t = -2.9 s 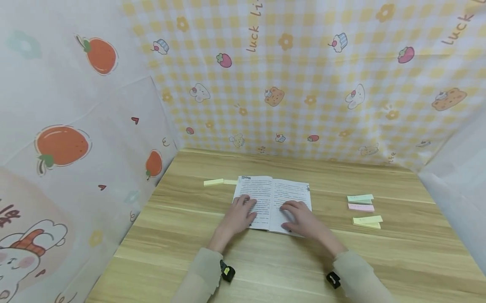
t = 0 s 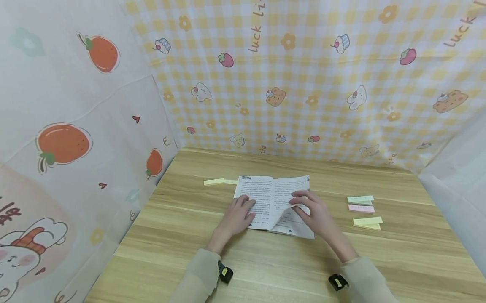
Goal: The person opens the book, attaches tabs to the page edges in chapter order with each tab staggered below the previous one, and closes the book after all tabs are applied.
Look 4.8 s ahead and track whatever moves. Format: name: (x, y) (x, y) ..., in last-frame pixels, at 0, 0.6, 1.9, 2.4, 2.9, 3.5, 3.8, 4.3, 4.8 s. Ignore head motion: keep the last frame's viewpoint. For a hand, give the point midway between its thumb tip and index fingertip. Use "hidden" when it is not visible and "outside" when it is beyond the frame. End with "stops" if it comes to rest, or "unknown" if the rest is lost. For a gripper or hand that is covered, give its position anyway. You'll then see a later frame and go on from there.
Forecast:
left hand: (253, 207) (252, 208) (259, 198) (249, 197) (237, 203) (233, 208) (231, 209) (229, 212) (237, 209)
right hand: (290, 208) (280, 204) (261, 199) (260, 205) (266, 212) (265, 214) stops

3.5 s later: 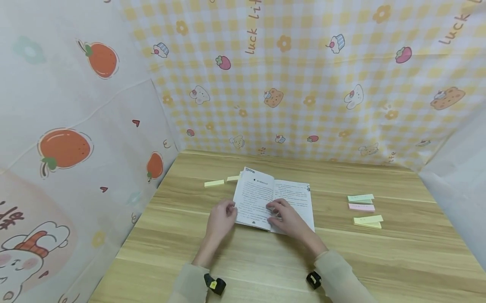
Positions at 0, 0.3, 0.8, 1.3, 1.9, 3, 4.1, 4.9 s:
left hand: (233, 209) (231, 210) (229, 213) (237, 210) (255, 211) stops
right hand: (265, 214) (264, 215) (263, 216) (262, 216) (262, 216) (266, 195) stops

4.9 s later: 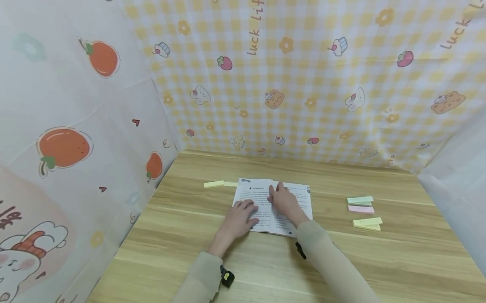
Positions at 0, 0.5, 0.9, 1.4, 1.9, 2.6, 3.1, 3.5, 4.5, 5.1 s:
right hand: (267, 193) (266, 198) (266, 204) (265, 214) (265, 222) (267, 223) (274, 216) (283, 205) (314, 185) (339, 183)

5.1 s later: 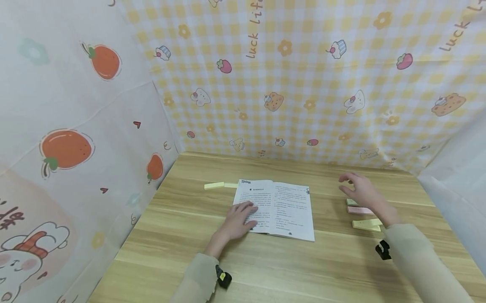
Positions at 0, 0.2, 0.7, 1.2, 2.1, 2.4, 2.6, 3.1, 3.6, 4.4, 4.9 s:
pale green sticky tab: (352, 200) (352, 200) (352, 200) (359, 200) (360, 200) (360, 201) (360, 200) (359, 198) (358, 193) (349, 188) (342, 185)
green sticky tab pad: (352, 203) (352, 203) (352, 203) (352, 203) (359, 203) (359, 203) (360, 203) (358, 200) (357, 195) (348, 191) (341, 187)
right hand: (338, 185) (345, 187) (355, 195) (363, 202) (369, 207) (368, 207) (368, 207) (368, 207) (367, 202) (360, 198) (356, 196)

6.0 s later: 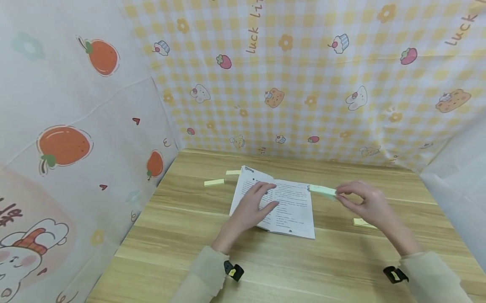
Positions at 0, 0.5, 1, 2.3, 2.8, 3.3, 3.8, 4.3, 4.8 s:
pale green sticky tab: (323, 189) (310, 195) (303, 200) (303, 202) (305, 202) (308, 199) (311, 197) stops
green sticky tab pad: (322, 191) (310, 197) (301, 202) (299, 203) (299, 203) (297, 203) (288, 198) (276, 189) (260, 182)
left hand: (275, 195) (286, 198) (293, 201) (294, 206) (293, 207) (291, 205) (280, 199) (267, 191) (253, 185)
right hand: (337, 199) (324, 203) (316, 207) (310, 206) (311, 205) (312, 203) (317, 202) stops

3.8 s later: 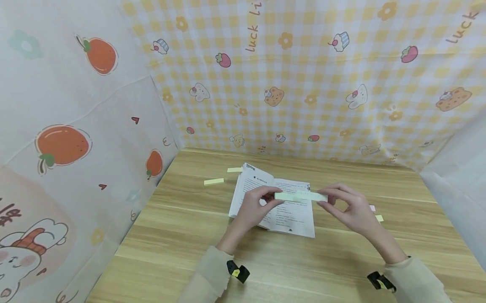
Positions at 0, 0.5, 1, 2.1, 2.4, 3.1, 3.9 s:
green sticky tab pad: (288, 197) (276, 188) (260, 181) (228, 179) (222, 182) (215, 186) (211, 191)
left hand: (280, 198) (267, 190) (252, 184) (220, 181) (214, 183) (207, 187) (202, 194)

